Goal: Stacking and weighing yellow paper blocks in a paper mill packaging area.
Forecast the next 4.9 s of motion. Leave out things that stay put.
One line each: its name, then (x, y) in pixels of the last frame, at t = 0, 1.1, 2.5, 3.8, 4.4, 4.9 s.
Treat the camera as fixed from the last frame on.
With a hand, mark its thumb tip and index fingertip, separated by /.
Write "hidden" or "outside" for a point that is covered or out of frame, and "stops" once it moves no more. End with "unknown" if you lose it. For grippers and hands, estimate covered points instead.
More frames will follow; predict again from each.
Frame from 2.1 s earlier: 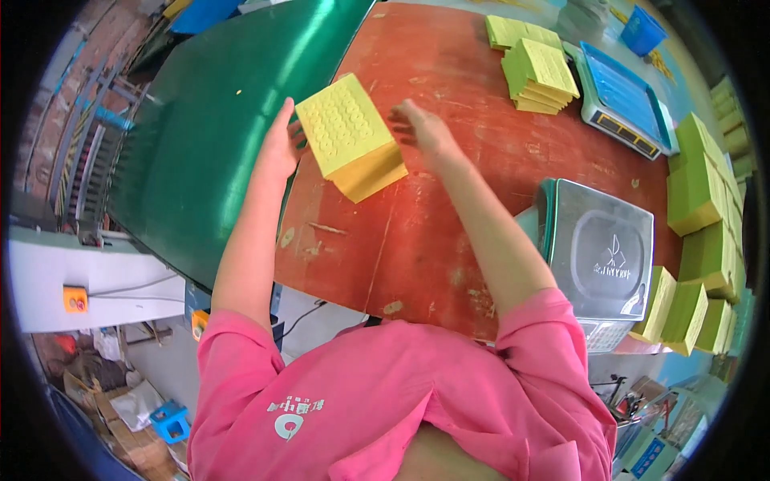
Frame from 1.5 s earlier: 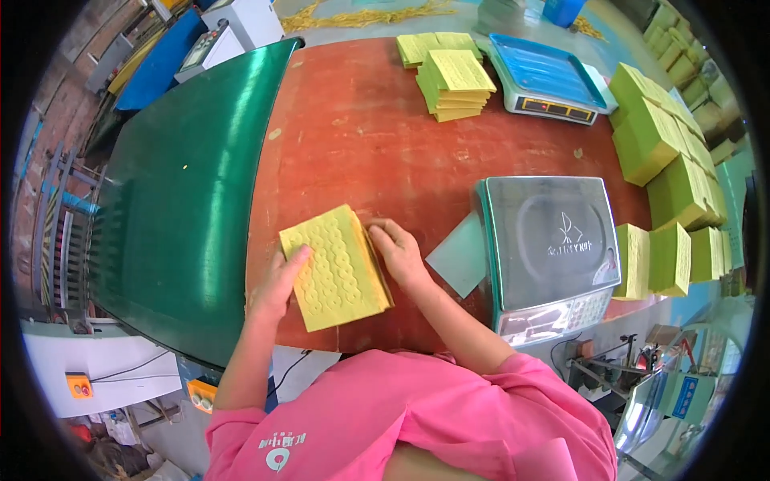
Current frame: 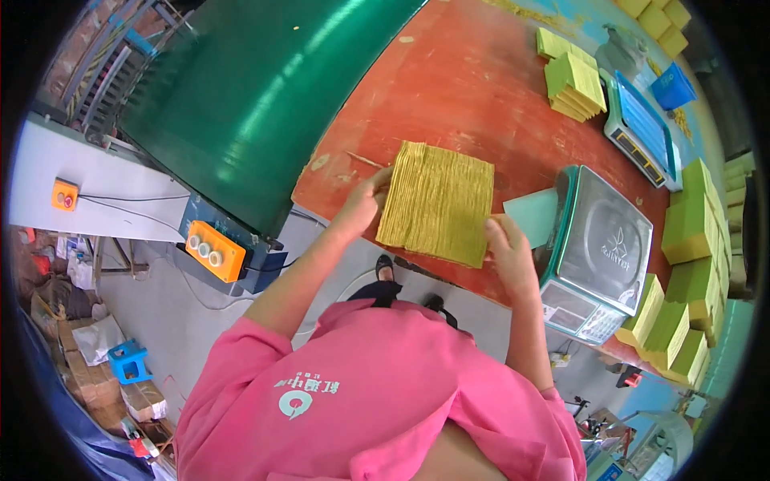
thick yellow paper block: (437, 203) (476, 150) (413, 120) (440, 114) stops
staggered pile of yellow paper: (575, 87) (575, 87) (575, 87) (544, 90) (531, 95) (533, 96)
left hand: (399, 188)/(402, 168) (441, 135)/(437, 113) (379, 112)/(379, 107) (333, 131)/(328, 124) (348, 138)/(338, 120) (345, 142)/(337, 121)
right hand: (484, 228)/(483, 227) (523, 167)/(508, 153) (447, 120)/(437, 125) (551, 72)/(552, 90) (542, 75)/(542, 84) (550, 50)/(561, 52)

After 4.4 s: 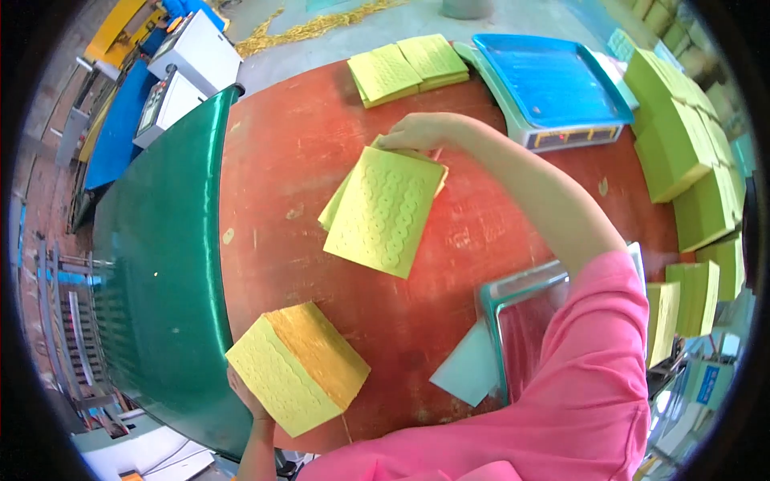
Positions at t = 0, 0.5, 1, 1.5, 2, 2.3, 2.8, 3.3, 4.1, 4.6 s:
thin yellow paper bundle: (383, 75) (379, 76) (334, 115) (336, 111) (329, 97) (270, 163) (421, 443) (402, 446) (391, 442) (399, 428)
left hand: (265, 370)/(246, 358) (266, 371)/(246, 357) (271, 372)/(247, 357) (270, 372)/(249, 355) (270, 371)/(248, 353) (274, 365)/(255, 351) (353, 448)/(344, 432) (408, 445)/(408, 420) (377, 446)/(340, 437) (374, 430)/(358, 414)
right hand: (385, 140)/(396, 140) (380, 73)/(397, 60) (339, 111)/(348, 90) (333, 139)/(334, 109) (340, 96)/(336, 81) (304, 134)/(298, 109) (450, 447)/(445, 413) (427, 455)/(427, 422) (419, 421)/(412, 396) (421, 414)/(416, 407)

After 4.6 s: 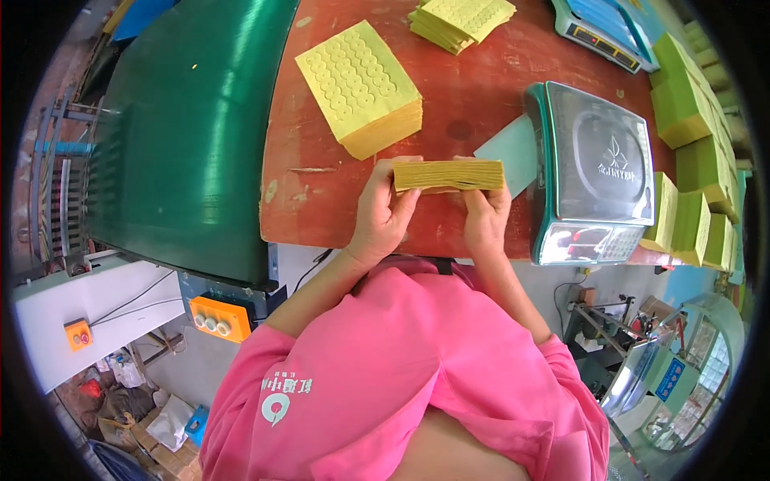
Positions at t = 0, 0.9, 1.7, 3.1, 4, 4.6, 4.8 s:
thin yellow paper bundle: (449, 176) (461, 186) (508, 160) (354, 56) (351, 69) (338, 71) hidden
left hand: (412, 190)/(406, 157) (434, 200)/(445, 185) (495, 248)/(498, 179) (309, 70)/(319, 79) (308, 80)/(315, 88) (291, 83)/(293, 92) (254, 70)/(263, 80)
right hand: (463, 184)/(463, 167) (502, 221)/(498, 186) (508, 185)/(484, 178) (382, 27)/(380, 40) (387, 46)/(390, 54) (406, 58)/(399, 61) (430, 83)/(418, 73)

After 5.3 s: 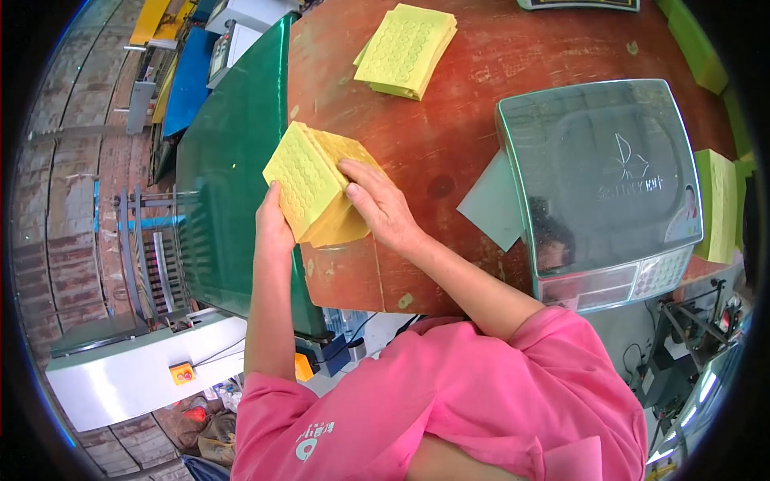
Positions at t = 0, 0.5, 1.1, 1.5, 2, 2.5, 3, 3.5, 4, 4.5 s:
thick yellow paper block: (320, 184) (326, 184) (327, 186) (314, 192) (333, 180) (336, 173) (327, 182) (341, 186) stops
left hand: (274, 183)/(291, 175) (272, 146)/(281, 141) (288, 149)/(296, 146) (261, 197)/(272, 184) (347, 239)/(354, 223) (305, 198)/(314, 175) (281, 207)/(295, 181) (306, 205)/(271, 181) unknown
right hand: (350, 190)/(348, 168) (362, 213)/(363, 184) (364, 208)/(362, 181) (367, 172)/(368, 137) (345, 156)/(344, 129) (364, 151)/(364, 120) (350, 156)/(348, 127) (399, 202)/(404, 173) (411, 265)/(399, 248) (416, 263)/(403, 247)

